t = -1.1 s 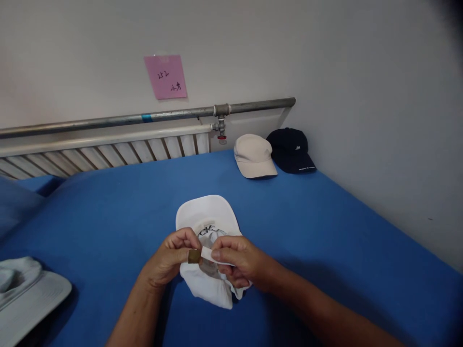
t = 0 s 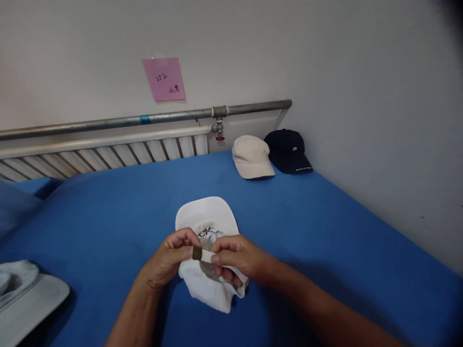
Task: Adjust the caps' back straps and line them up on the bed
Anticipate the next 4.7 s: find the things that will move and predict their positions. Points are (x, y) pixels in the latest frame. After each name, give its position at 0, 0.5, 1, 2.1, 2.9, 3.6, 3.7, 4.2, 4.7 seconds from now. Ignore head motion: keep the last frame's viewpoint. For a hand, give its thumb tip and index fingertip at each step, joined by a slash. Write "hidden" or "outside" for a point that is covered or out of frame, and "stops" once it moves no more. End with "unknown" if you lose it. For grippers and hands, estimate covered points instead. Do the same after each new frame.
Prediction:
white cap with CK logo: (209, 251) (209, 251) (210, 252) (202, 260) (206, 259) (206, 262) (206, 262) (205, 265) (207, 272)
left hand: (199, 249)/(196, 248) (198, 253)/(196, 248) (203, 260)/(200, 252) (189, 261)/(186, 267) (203, 270)/(192, 268) (202, 275)/(193, 270) (202, 275)/(193, 270) (205, 288)/(202, 276) (189, 302)/(192, 300)
right hand: (210, 260)/(216, 265) (212, 264)/(215, 267) (211, 261)/(215, 267) (207, 267)/(211, 273) (205, 270)/(214, 280) (204, 273)/(218, 284) (204, 273)/(217, 283) (210, 290)/(219, 290) (231, 287)/(240, 289)

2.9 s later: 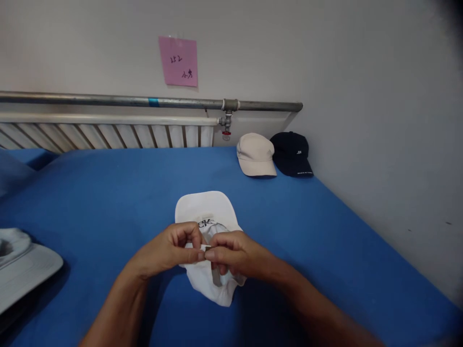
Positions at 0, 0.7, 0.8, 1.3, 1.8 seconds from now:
white cap with CK logo: (208, 244) (209, 246) (209, 246) (207, 249) (210, 255)
left hand: (206, 254)/(194, 251) (205, 258)/(195, 253) (204, 258)/(195, 253) (206, 270)/(203, 259) (192, 280)/(193, 279)
right hand: (206, 253)/(215, 264) (206, 256)/(218, 268) (206, 256)/(218, 267) (212, 272)/(220, 274) (233, 270)/(241, 274)

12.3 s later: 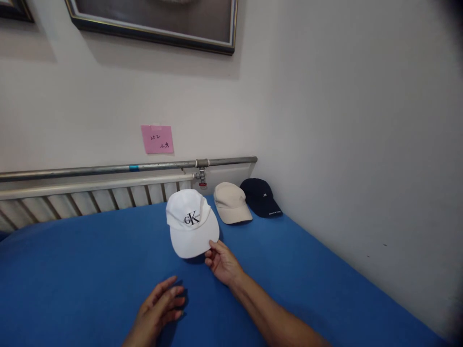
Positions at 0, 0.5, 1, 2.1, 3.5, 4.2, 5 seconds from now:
white cap with CK logo: (192, 222) (198, 204) stops
white cap with small dark emblem: outside outside outside outside (192, 272) (182, 319) (180, 318)
right hand: (207, 240)/(212, 241) (208, 214)/(206, 215) (213, 217)/(210, 219) (169, 302)/(167, 302) (215, 250)/(209, 247) (196, 291)/(192, 281) (208, 289)/(201, 285)

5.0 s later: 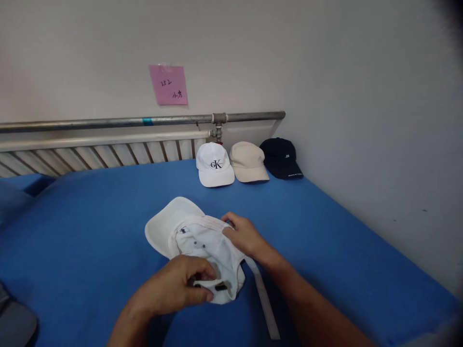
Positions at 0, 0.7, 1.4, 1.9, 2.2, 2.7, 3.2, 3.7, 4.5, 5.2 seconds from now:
white cap with small dark emblem: (199, 249) (183, 240) (186, 239) (180, 243) (169, 244) (180, 245) stops
left hand: (210, 297)/(217, 290) (177, 246)/(180, 248) (176, 249)/(177, 251) (178, 245)/(177, 249) (173, 242)/(176, 245) (173, 254)/(177, 253) (170, 253)/(174, 249) (170, 254)/(174, 249) (173, 256)/(177, 251) (172, 256)/(178, 251)
right hand: (226, 230)/(220, 226) (218, 268)/(207, 284) (236, 268)/(216, 267) (215, 273)/(200, 267) (198, 279)/(182, 287) (194, 250)/(195, 247) (194, 243)/(197, 247) stops

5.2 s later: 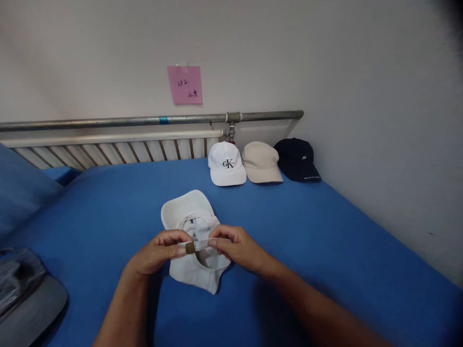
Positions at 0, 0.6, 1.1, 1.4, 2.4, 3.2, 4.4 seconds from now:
left hand: (186, 250)/(191, 246) (189, 250)/(194, 248) (190, 250)/(194, 249) (189, 250)/(194, 249) (192, 249)/(191, 255) (194, 254)/(198, 234) (199, 237)/(198, 227)
right hand: (209, 241)/(211, 246) (209, 245)/(209, 252) (207, 247)/(208, 255) (205, 246)/(207, 255) (200, 250)/(202, 258) (203, 240)/(208, 248) (209, 235)/(210, 243)

